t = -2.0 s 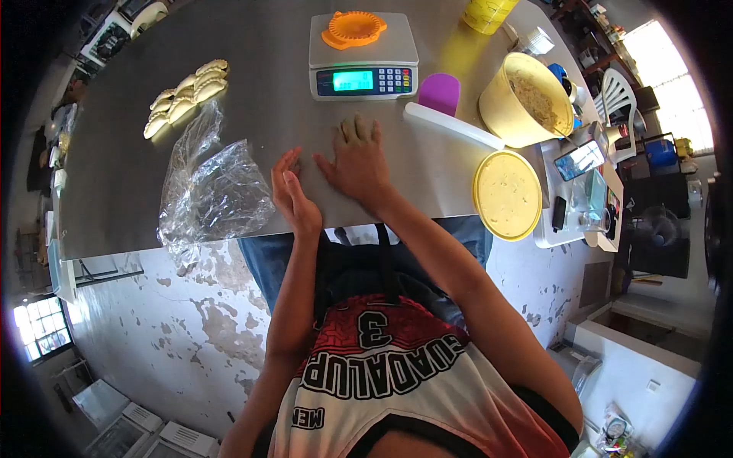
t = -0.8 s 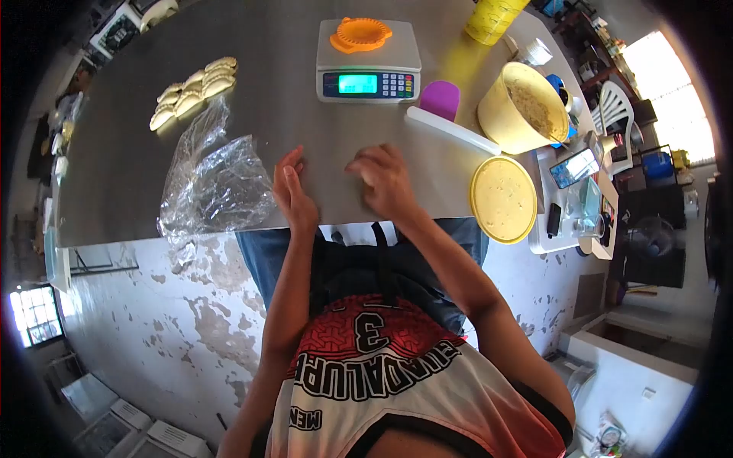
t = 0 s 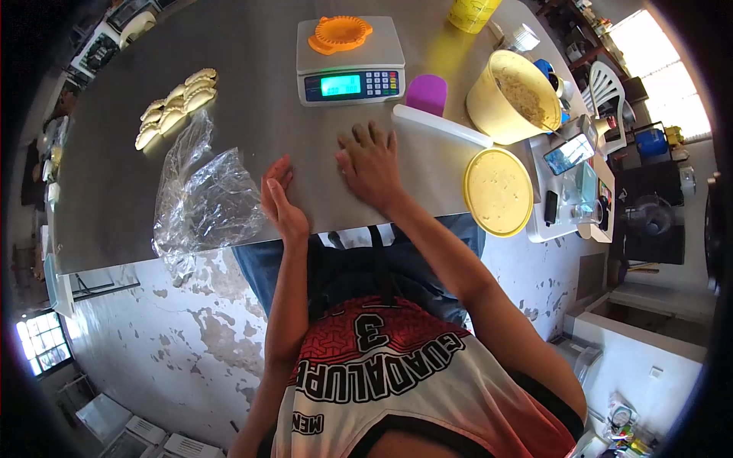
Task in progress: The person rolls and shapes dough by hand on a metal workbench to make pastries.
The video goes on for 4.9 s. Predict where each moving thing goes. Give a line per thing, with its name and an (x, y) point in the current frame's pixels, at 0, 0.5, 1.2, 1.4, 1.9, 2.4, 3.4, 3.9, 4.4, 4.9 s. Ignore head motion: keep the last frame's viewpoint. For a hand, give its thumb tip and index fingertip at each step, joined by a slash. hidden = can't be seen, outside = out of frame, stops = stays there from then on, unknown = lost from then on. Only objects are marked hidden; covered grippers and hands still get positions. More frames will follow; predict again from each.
small pale dough ball: (362, 192) (356, 203) (358, 181) (358, 184) (357, 193) (363, 175) (394, 180) (361, 184) (367, 177) (372, 170)
right hand: (338, 156)/(345, 136) (360, 211)/(356, 183) (342, 189)/(348, 178) (336, 198)/(337, 181) (350, 191)/(345, 186) (348, 180)/(352, 167) (363, 180)/(379, 184) (344, 214)/(351, 194) (346, 191)/(355, 171) (351, 169)/(363, 172)

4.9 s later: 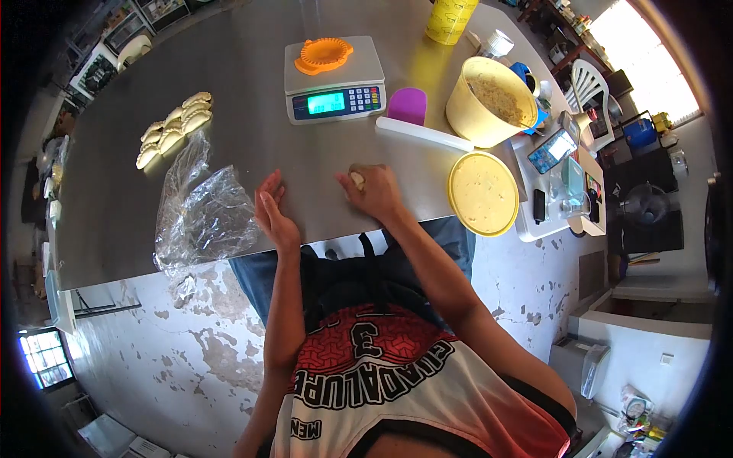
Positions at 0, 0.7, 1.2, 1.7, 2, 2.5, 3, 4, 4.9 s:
small pale dough ball: (357, 180) (342, 199) (338, 194) (345, 199) (335, 220) (337, 208) (352, 196) (382, 173) hidden
right hand: (337, 179)/(350, 183) (330, 210)/(335, 194) (324, 197)/(334, 192) (334, 203)/(338, 183) (331, 220)/(327, 220) (315, 208)/(331, 206) (341, 201)/(343, 173) (354, 171)/(373, 181) (320, 203)/(332, 195)

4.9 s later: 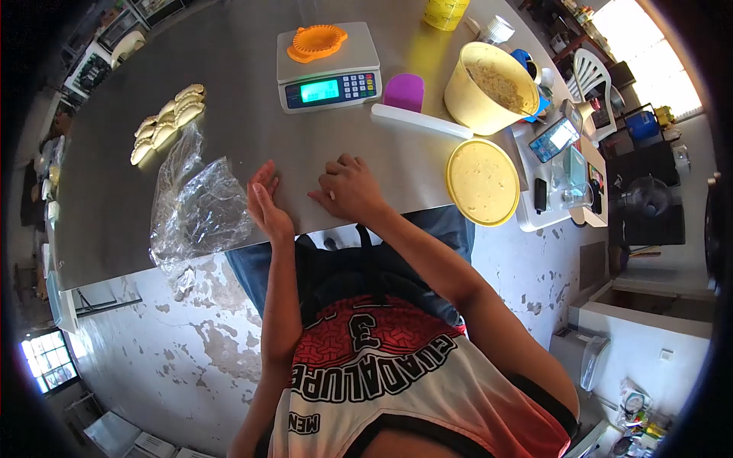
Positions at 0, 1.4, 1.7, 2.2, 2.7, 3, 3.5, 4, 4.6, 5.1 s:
small pale dough ball: hidden (340, 159) (350, 174) hidden hidden hidden hidden hidden (340, 195) (335, 198)
left hand: (253, 183)/(265, 164) (253, 182)/(265, 163) (254, 182)/(266, 164) (358, 177)/(350, 152) (305, 170)/(314, 133) (280, 169)/(307, 134) (280, 172)/(267, 147) (286, 182)/(272, 164) (318, 176)/(301, 156) (321, 167)/(306, 145)
right hand: (314, 193)/(326, 185) (320, 162)/(329, 164) (338, 174)/(343, 142) (362, 170)/(361, 144) (340, 198)/(327, 155) (312, 185)/(328, 148) (301, 163)/(311, 141) (333, 236)/(328, 211) (331, 201)/(335, 192) (322, 197)/(322, 186)

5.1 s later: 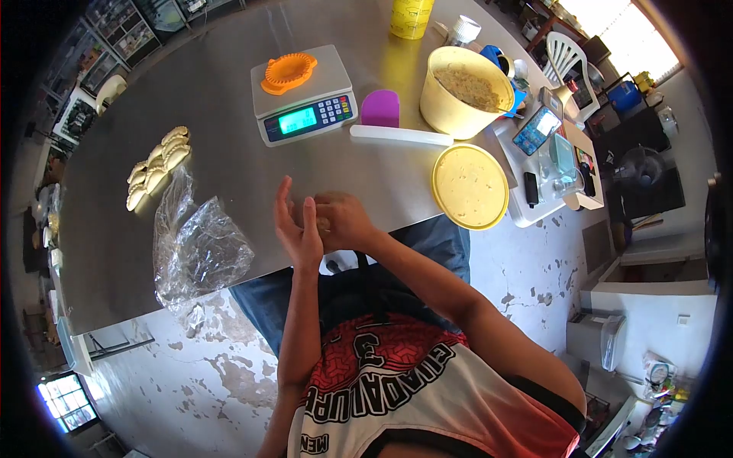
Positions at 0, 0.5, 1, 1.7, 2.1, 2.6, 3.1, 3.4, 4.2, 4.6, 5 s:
small pale dough ball: (324, 226) (340, 221) hidden hidden hidden (329, 193) hidden hidden hidden hidden hidden
left hand: (306, 198)/(289, 178) (320, 198)/(320, 176) (343, 204)/(331, 170) (338, 211)/(317, 179) (292, 241)/(310, 194) (336, 196)/(319, 158) (346, 211)/(344, 197) (358, 242)/(342, 210) (341, 179)/(331, 151) (348, 204)/(341, 177) (352, 203)/(336, 186)
right hand: (312, 226)/(310, 215) (328, 229)/(320, 201) (355, 196)/(339, 177) (328, 240)/(329, 185) (320, 275)/(322, 212) (367, 191)/(326, 172) (358, 195)/(364, 157) (321, 256)/(309, 229) (294, 207)/(301, 174) (305, 222)/(310, 189) (340, 198)/(335, 185)

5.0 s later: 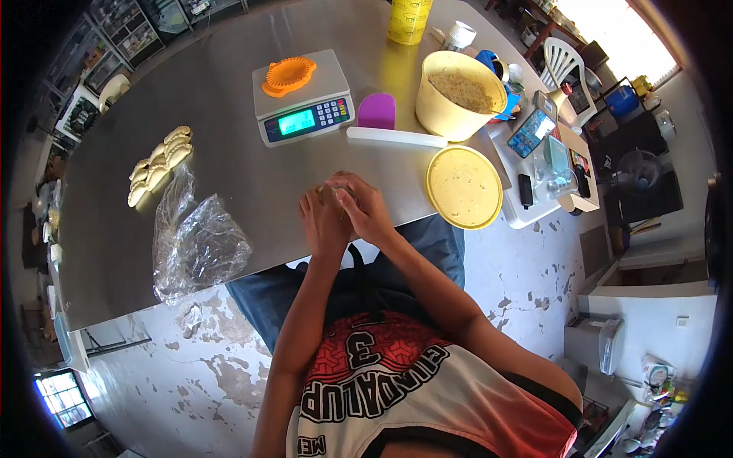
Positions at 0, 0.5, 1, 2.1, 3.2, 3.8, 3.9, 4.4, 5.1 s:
left hand: (347, 201)/(332, 185) (348, 187)/(345, 177) (320, 190)/(317, 176) (305, 171)/(294, 156) (319, 193)/(296, 174) (332, 218)/(313, 187) (342, 238)/(320, 202) (284, 212)/(292, 176) (268, 207)/(268, 176)
right hand: (336, 195)/(331, 183) (341, 185)/(334, 179) (321, 188)/(315, 171) (294, 183)/(303, 157) (307, 205)/(310, 181) (317, 244)/(318, 194) (324, 268)/(322, 210) (307, 225)/(312, 188) (299, 218)/(300, 201)

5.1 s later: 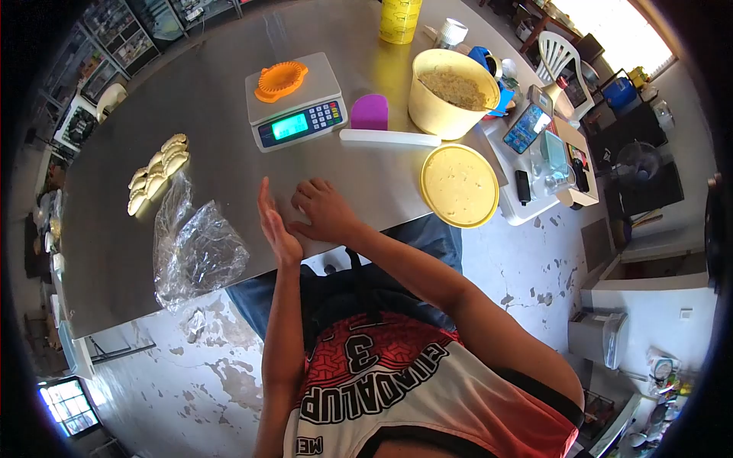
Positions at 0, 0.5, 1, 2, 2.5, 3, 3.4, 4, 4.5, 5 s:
small pale dough ball: hidden hidden hidden (329, 224) (324, 233) (328, 212) (377, 172) (306, 235) (324, 233) hidden
left hand: (262, 212)/(262, 181) (303, 201)/(288, 176) (342, 201)/(319, 166) (306, 215)/(288, 193) (309, 216)/(291, 194) (312, 215)/(293, 195) (246, 219)/(278, 197) (286, 213)/(296, 204) (342, 237)/(277, 177) (268, 221)/(301, 198)
right hand: (294, 222)/(295, 205) (305, 201)/(302, 196) (304, 234)/(298, 194) (329, 263)/(324, 218) (314, 236)/(318, 217) (311, 213)/(312, 204) (411, 158)/(355, 148) (299, 235)/(290, 199) (340, 220)/(306, 231) (297, 273)/(294, 233)

